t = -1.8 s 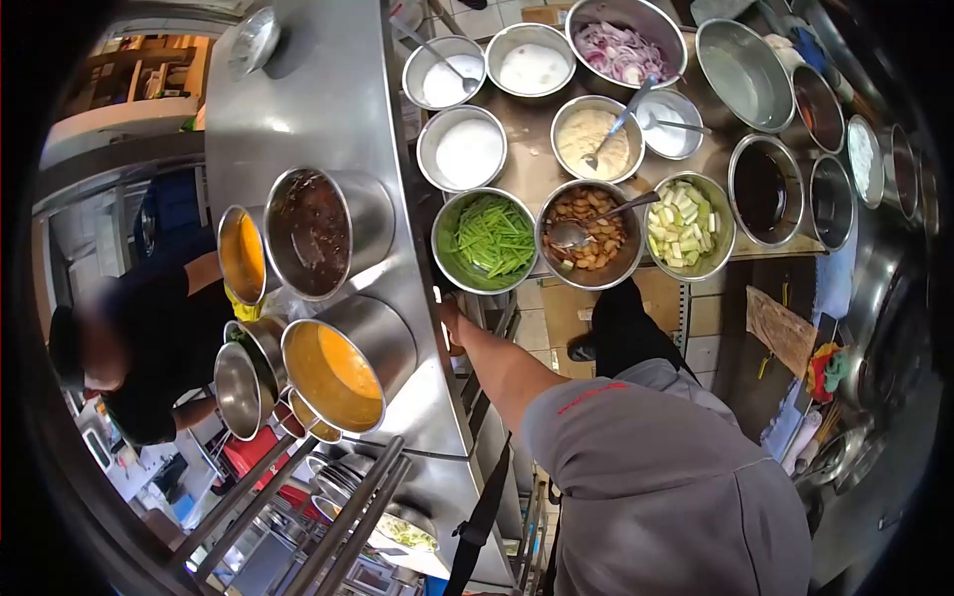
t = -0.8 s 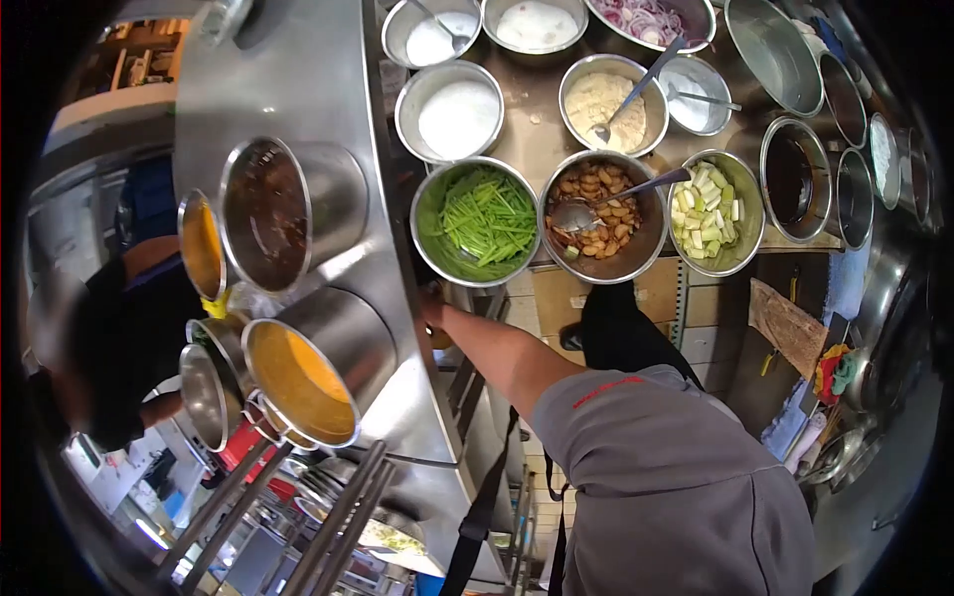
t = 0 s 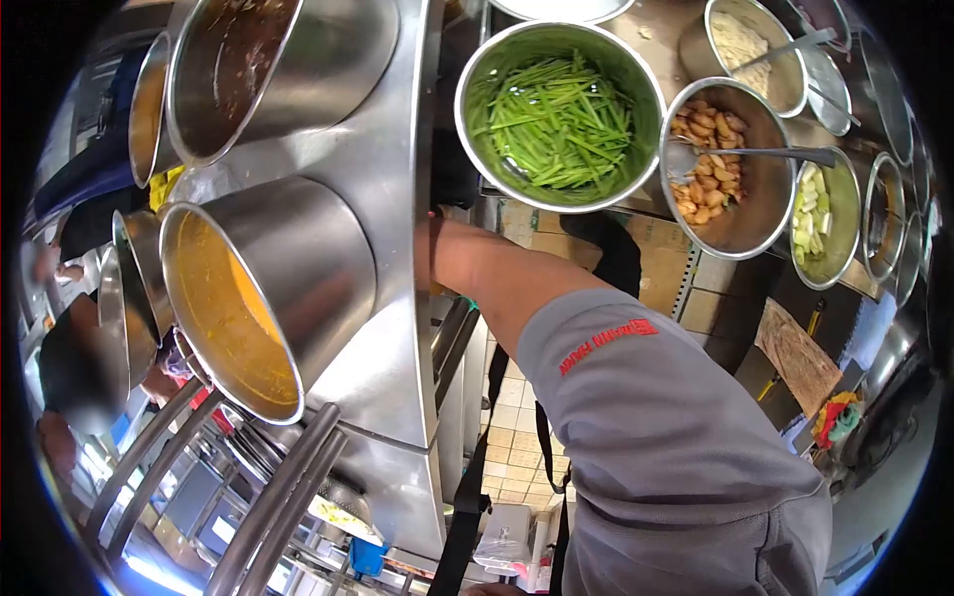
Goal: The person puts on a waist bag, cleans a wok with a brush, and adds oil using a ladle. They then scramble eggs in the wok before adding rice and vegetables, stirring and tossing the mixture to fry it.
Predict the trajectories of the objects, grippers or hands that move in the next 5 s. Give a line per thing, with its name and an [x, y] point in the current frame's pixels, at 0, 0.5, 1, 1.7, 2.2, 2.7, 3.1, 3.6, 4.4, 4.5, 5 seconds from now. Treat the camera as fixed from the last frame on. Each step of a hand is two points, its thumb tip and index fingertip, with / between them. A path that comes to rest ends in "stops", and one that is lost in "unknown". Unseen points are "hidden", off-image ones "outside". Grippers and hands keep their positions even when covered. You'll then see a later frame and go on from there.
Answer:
black waist bag: hidden outside outside [686, 562] [619, 558] [685, 582] hidden hidden hidden hidden hidden
left hand: outside outside outside outside/[659, 537] [575, 583]/[610, 557] [709, 593]/[702, 576] [499, 469]/[493, 461] [527, 493]/[525, 490] [558, 594]/[549, 581] [567, 578]/[553, 567] [597, 568]/[601, 551]
right hand: [375, 250]/[378, 234] [512, 268]/[512, 260] outside/[569, 592] [717, 573]/[679, 546] [711, 527]/[731, 524] [690, 587]/[696, 564] [695, 531]/[711, 499] [721, 528]/[731, 506] [780, 555]/[784, 547] [788, 541]/[788, 529] [705, 509]/[700, 485]

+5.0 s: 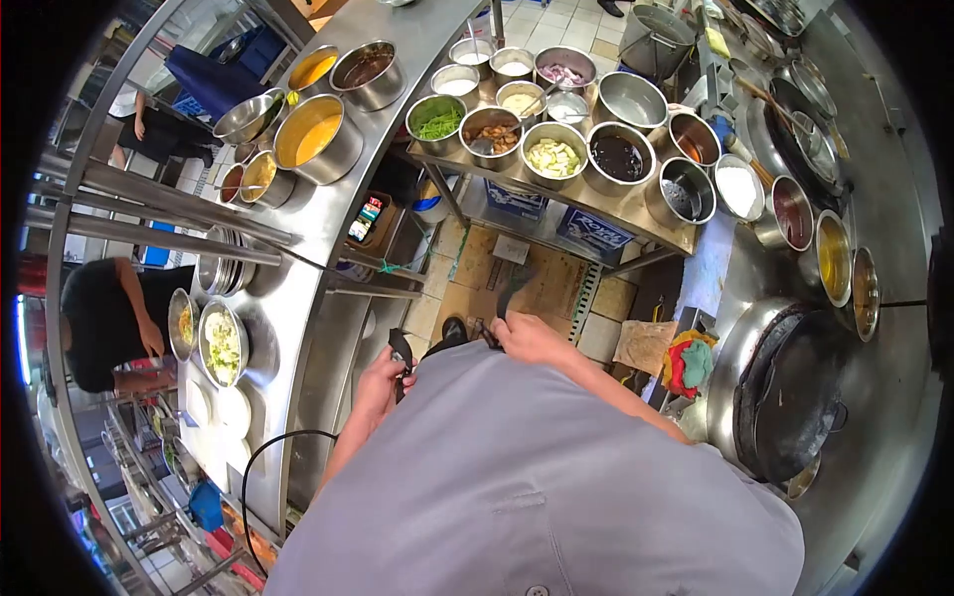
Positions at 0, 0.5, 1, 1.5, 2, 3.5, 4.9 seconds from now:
left hand: [398, 359]/[405, 347] [412, 359]/[403, 349] [394, 393]/[395, 371] [387, 380]/[398, 377] [335, 358]/[323, 347] [443, 330]/[448, 343] [426, 272]/[427, 273]
right hand: [495, 316]/[498, 322] [489, 326]/[502, 328] [508, 320]/[509, 323] [506, 319]/[508, 323] [539, 332]/[536, 333] [519, 340]/[518, 339] [576, 350]/[580, 352]

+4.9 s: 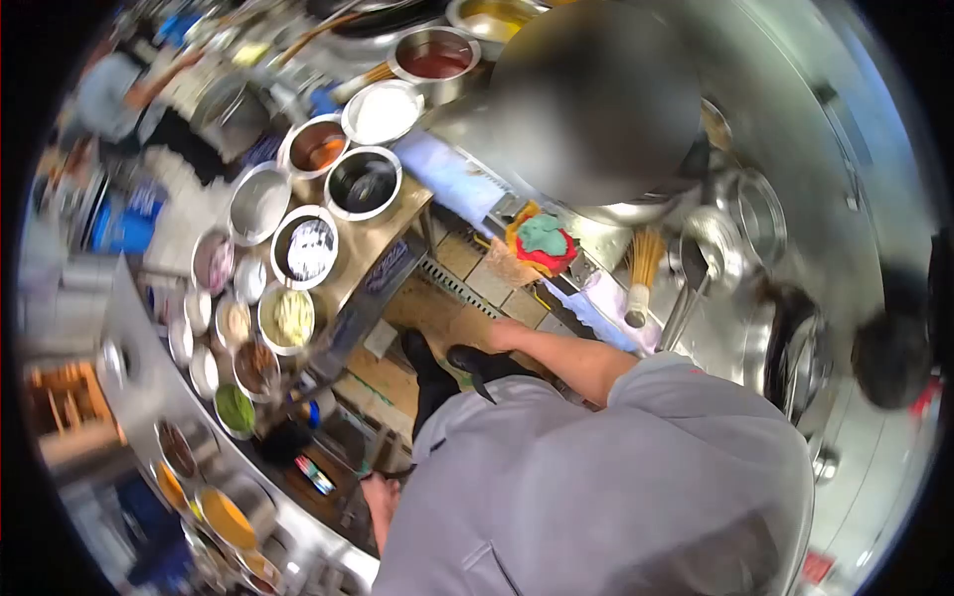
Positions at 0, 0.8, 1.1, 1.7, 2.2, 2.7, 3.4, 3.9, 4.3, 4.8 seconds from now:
large black wok: [596, 104] [596, 104] [596, 104] [596, 104] [596, 104] [596, 104] [632, 117] [639, 115] [644, 114] [639, 107]
left hand: [371, 462]/[373, 460] [585, 241]/[588, 235] [348, 389]/[346, 371] [332, 442]/[329, 432] [349, 447]/[350, 441] [520, 222]/[522, 208] [614, 185]/[611, 178] [614, 184]/[612, 177] [613, 188]/[618, 175] [595, 207]/[622, 168]
right hand: [485, 344]/[489, 338] [521, 316]/[527, 316] [522, 317]/[523, 319] [521, 325]/[520, 324] [525, 322]/[524, 322] [533, 312]/[536, 310] [513, 322]/[525, 318] [515, 321]/[527, 320] [504, 322]/[513, 323] [623, 300]/[647, 281]

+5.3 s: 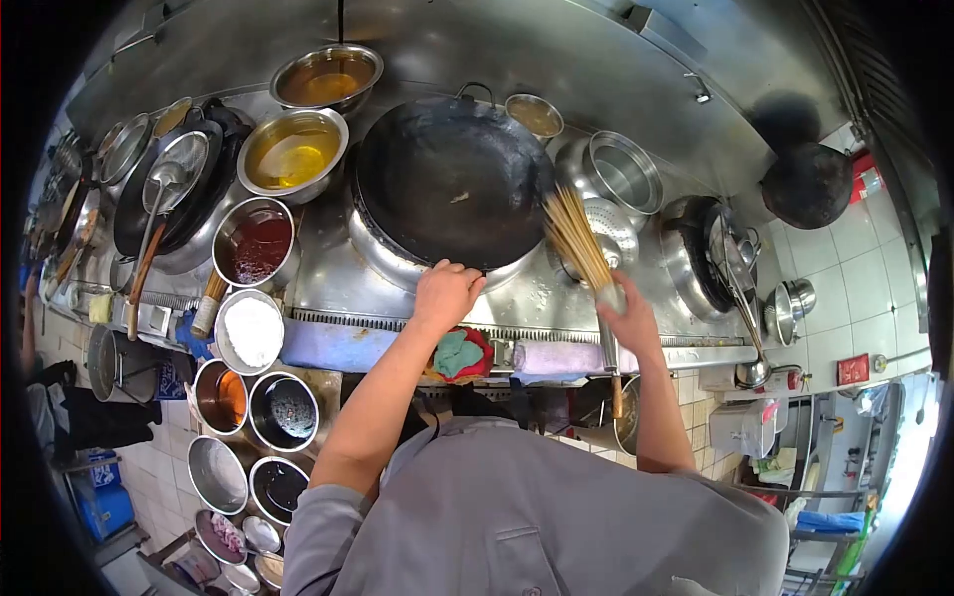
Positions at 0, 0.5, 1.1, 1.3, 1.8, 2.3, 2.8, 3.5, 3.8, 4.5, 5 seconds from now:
large black wok: [455, 183] [462, 183] [466, 177] [471, 179] [478, 178] [486, 178] [484, 178] [474, 181] [473, 184] [466, 183] [460, 181]
bamboo wok brush: [581, 247] [505, 144] [453, 232] [545, 107] [466, 133] [420, 171] [433, 216] [533, 114] [517, 183] [514, 147] [732, 133]
right hand: [600, 306]/[617, 270] [513, 179]/[522, 168] [509, 235]/[487, 215] [535, 151]/[546, 147] [488, 168]/[491, 157] [454, 197]/[450, 182] [480, 227]/[462, 210] [539, 154]/[544, 150] [550, 187]/[537, 177] [535, 179]/[542, 173] [714, 172]/[735, 162]

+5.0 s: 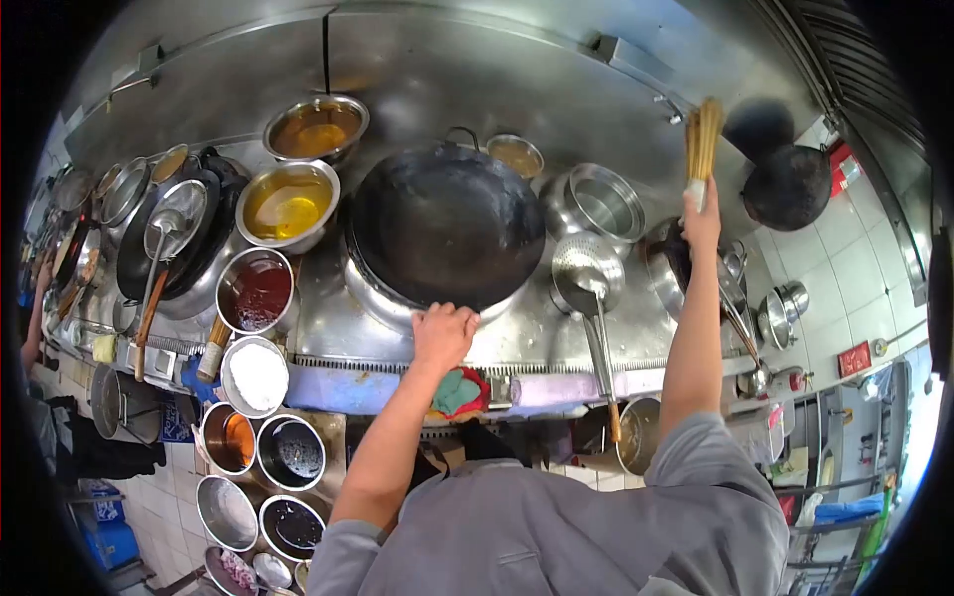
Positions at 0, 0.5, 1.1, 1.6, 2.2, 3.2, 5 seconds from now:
large black wok: [446, 228] [443, 238] [413, 256] [412, 257] [409, 259] [451, 229] [450, 209]
bamboo wok brush: [701, 152] [551, 347] [548, 334] [548, 333] [548, 334] [552, 348] [552, 348]
left hand: [477, 318]/[466, 322] [500, 327]/[485, 332] [514, 350]/[502, 353] [509, 354]/[499, 356] [510, 354]/[498, 357] [472, 318]/[465, 316] unknown
right hand: [685, 193]/[706, 180] [561, 379]/[557, 354] [546, 393]/[545, 365] [545, 393]/[545, 368] [544, 391]/[544, 367] [569, 376]/[574, 355] [605, 479]/[601, 481]

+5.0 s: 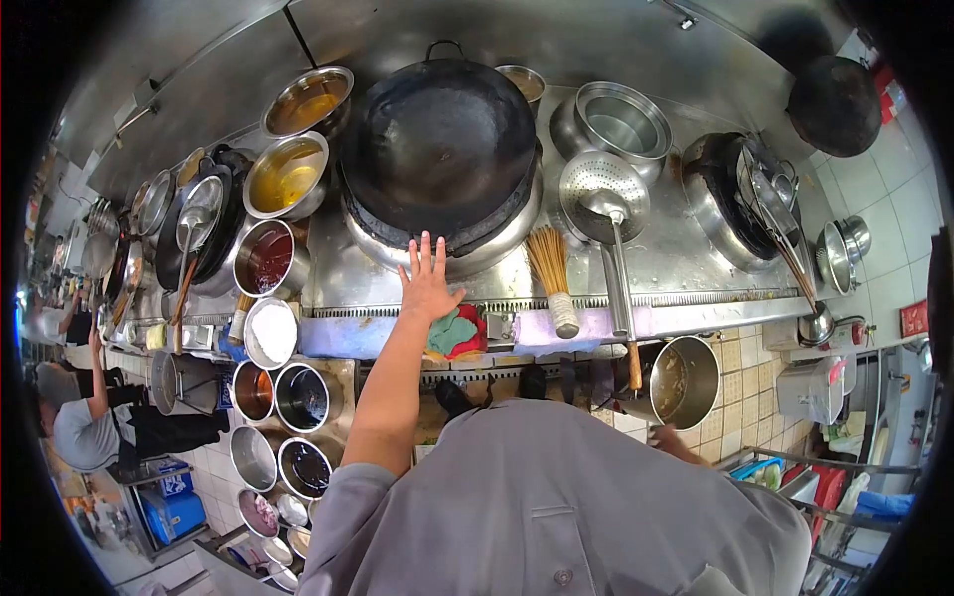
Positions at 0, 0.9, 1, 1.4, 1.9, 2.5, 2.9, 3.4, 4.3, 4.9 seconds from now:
bamboo wok brush: [553, 280] [553, 280] [553, 280] [546, 268] [503, 191] [488, 54] [495, 99] [480, 96] [473, 94] [417, 200]
right hand: [642, 429]/[638, 431] [570, 402]/[568, 399] [573, 418]/[573, 417] [548, 319]/[565, 284] [566, 234]/[550, 187] [503, 90]/[517, 83] [518, 117]/[528, 111] [510, 105]/[502, 88] [494, 133]/[505, 127] [459, 196]/[454, 190]

